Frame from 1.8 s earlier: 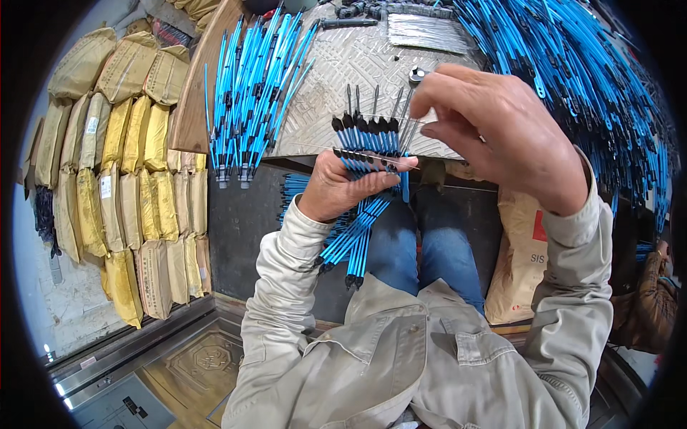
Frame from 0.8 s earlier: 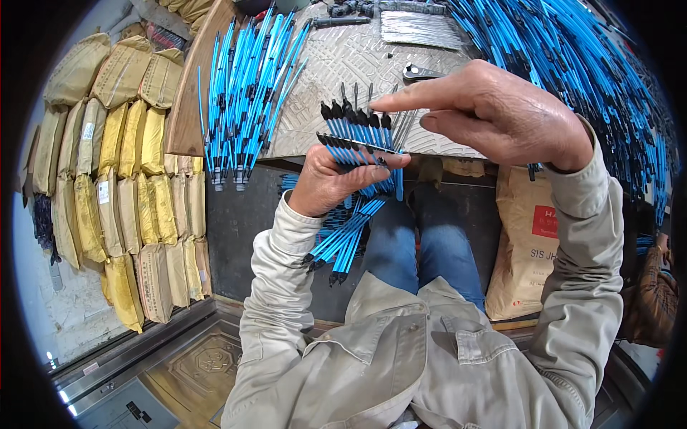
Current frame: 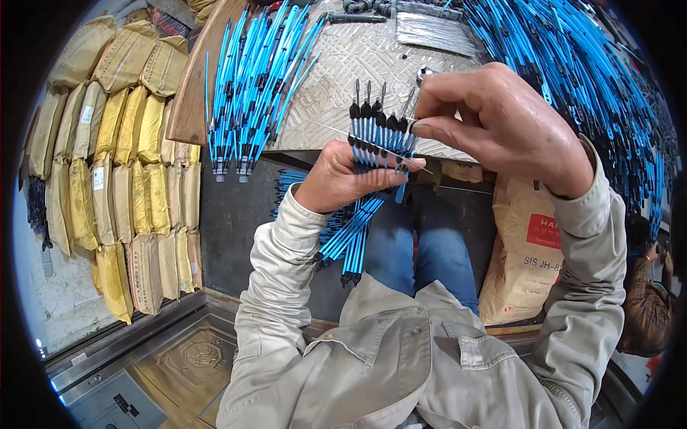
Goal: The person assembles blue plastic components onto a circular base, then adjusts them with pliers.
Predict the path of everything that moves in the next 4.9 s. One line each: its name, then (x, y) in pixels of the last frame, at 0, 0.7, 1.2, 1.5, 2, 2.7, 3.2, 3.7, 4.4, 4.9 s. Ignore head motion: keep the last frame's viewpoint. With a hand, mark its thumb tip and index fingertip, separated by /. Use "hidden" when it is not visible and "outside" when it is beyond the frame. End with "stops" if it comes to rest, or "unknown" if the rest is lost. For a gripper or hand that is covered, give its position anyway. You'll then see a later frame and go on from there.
bundle of blue umbrella ribs with black tips: (379, 148) (376, 145) (377, 149) (377, 146) (375, 148) (372, 151) (366, 153) (365, 151) (364, 167) (361, 167)
left hand: (400, 180)/(406, 172) (398, 177)/(408, 163) (394, 183)/(406, 164) (395, 183)/(408, 166) (397, 183)/(410, 166) (395, 184)/(408, 169) (396, 188)/(408, 169) (396, 190)/(407, 169) (395, 192)/(406, 175) (395, 199)/(408, 179)
right hand: (427, 126)/(425, 115) (424, 128)/(394, 109) (429, 134)/(394, 114) (422, 135)/(394, 115) (404, 135)/(390, 114) (396, 131)/(386, 106) (386, 130)/(379, 114) (384, 134)/(381, 115) (366, 157)/(377, 119) (371, 160)/(367, 128)

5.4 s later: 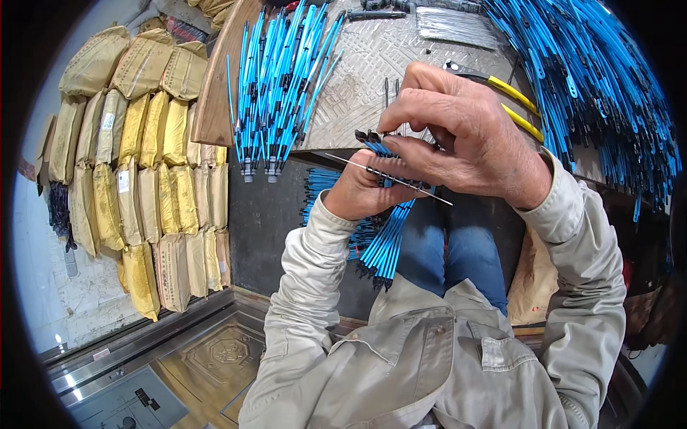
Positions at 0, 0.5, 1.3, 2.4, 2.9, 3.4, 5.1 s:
bundle of blue umbrella ribs with black tips: (393, 172) (393, 180) (395, 182) (405, 167) (404, 158) (405, 161) (409, 179)
left hand: (421, 199)/(432, 176) (423, 197)/(431, 176) (419, 200)/(429, 178) (431, 196)/(445, 174) (427, 187)/(441, 168) (426, 189)/(441, 171) (394, 203)/(424, 133)
right hand: (395, 148)/(395, 131) (381, 160)/(386, 133) (384, 155)/(381, 138) (468, 159)/(473, 140) (463, 178)/(463, 167) (464, 158)/(449, 119) (412, 105)/(398, 90)

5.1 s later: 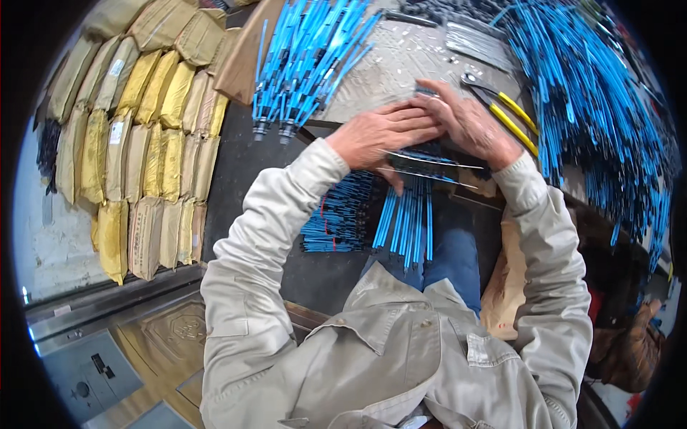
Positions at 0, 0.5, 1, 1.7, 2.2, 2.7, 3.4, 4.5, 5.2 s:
bundle of blue umbrella ribs with black tips: (413, 166) (420, 155) (422, 160) (424, 163) (425, 165) (426, 164) (427, 166) (413, 149) (417, 159)
thin metal wire: hidden hidden (469, 44) (452, 92) (443, 86) (444, 88) (447, 88) hidden hidden
left hand: (393, 188)/(435, 127) (407, 144)/(445, 129) (399, 161)/(441, 127) unknown
right hand: (430, 100)/(418, 85) (484, 43)/(484, 42) (477, 43)/(477, 41) (464, 99)/(462, 93) (461, 92)/(457, 87) stops

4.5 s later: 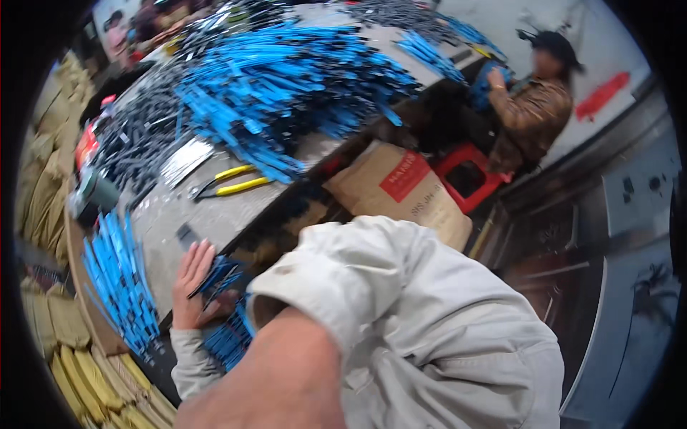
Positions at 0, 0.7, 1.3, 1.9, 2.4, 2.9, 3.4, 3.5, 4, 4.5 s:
bundle of blue umbrella ribs with black tips: (218, 273) (225, 276) (221, 277) (233, 248) (236, 275) (316, 237) (339, 269) (333, 270) (330, 268) (336, 271)
grey round notched plastic hub: hidden hidden hidden hidden hidden hidden hidden hidden (128, 189) (280, 271)
left hand: (224, 286)/(214, 247) (244, 284)/(214, 243) (248, 271)/(220, 235) (246, 243)/(226, 228) (241, 257)/(227, 237) (350, 265)/(342, 251) (233, 257)/(233, 251) (177, 224)/(176, 219) (138, 190)/(130, 181) (295, 277)/(274, 258)

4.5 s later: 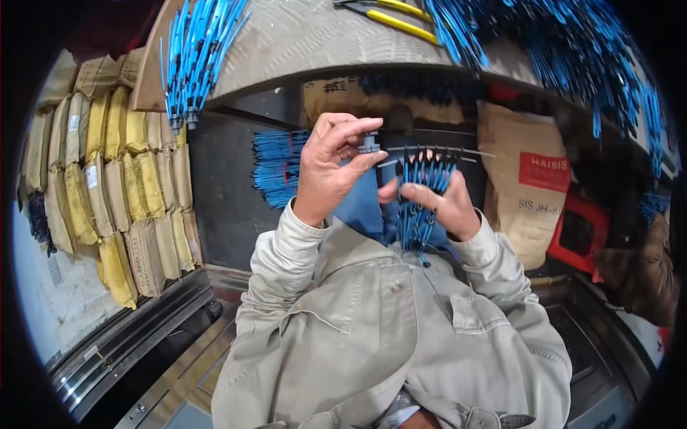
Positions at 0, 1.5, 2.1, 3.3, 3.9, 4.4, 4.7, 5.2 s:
bundle of blue umbrella ribs with black tips: (422, 193) (427, 209) (429, 215) (426, 221) (417, 218) (417, 216) (414, 229) (410, 227)
grey round notched plastic hub: (369, 142) (395, 159) (403, 170) (400, 177) (387, 174) (381, 178) (384, 189) (376, 194)
left hand: (378, 159)/(375, 123) (401, 192)/(389, 143) (402, 200)/(391, 147) (408, 203)/(394, 162) (388, 193)/(383, 157) (381, 198)/(378, 162) (385, 211)/(378, 173) (373, 215)/(371, 175)
right hand: (404, 191)/(392, 181) (408, 209)/(399, 184) (409, 213)/(406, 197) (484, 205)/(473, 176) (410, 207)/(437, 149) (396, 212)/(407, 181) (399, 226)/(405, 192) (394, 220)/(400, 204)

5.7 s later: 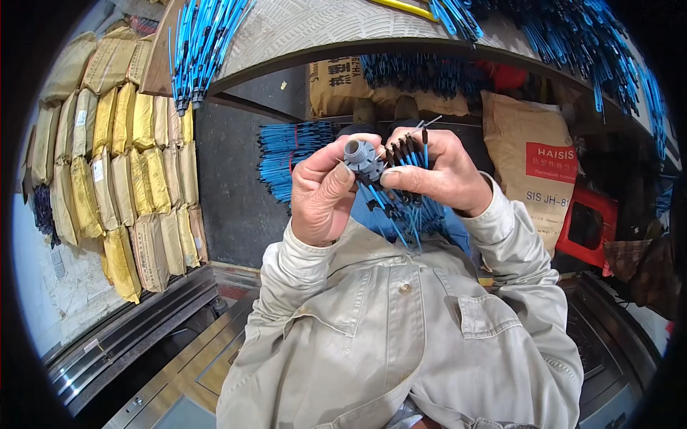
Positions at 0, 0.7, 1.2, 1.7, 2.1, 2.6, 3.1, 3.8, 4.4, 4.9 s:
bundle of blue umbrella ribs with black tips: (404, 188) (408, 198) (408, 202) (399, 198) (402, 202) (405, 207) (406, 221) (432, 184) (410, 160) (407, 151)
grey round notched plastic hub: (362, 159) (372, 174) (371, 177) (358, 179) (362, 180) (374, 190) (378, 202) (414, 137) (380, 108) (375, 114)
left hand: (344, 171)/(370, 142) (360, 196)/(372, 153) (357, 197)/(366, 157) (341, 194)/(360, 159) (347, 193)/(373, 167) (356, 200)/(381, 177) (355, 210)/(376, 187) (403, 152)/(403, 105) (381, 118)/(376, 91) (376, 124)/(368, 95)
right hand: (387, 188)/(388, 165) (408, 195)/(406, 164) (394, 215)/(398, 181) (388, 200)/(390, 184) (389, 202)/(390, 185) (397, 209)/(395, 179) (398, 223)/(392, 200) (416, 166)/(423, 152) (410, 146)/(411, 133) (400, 146)/(403, 136)

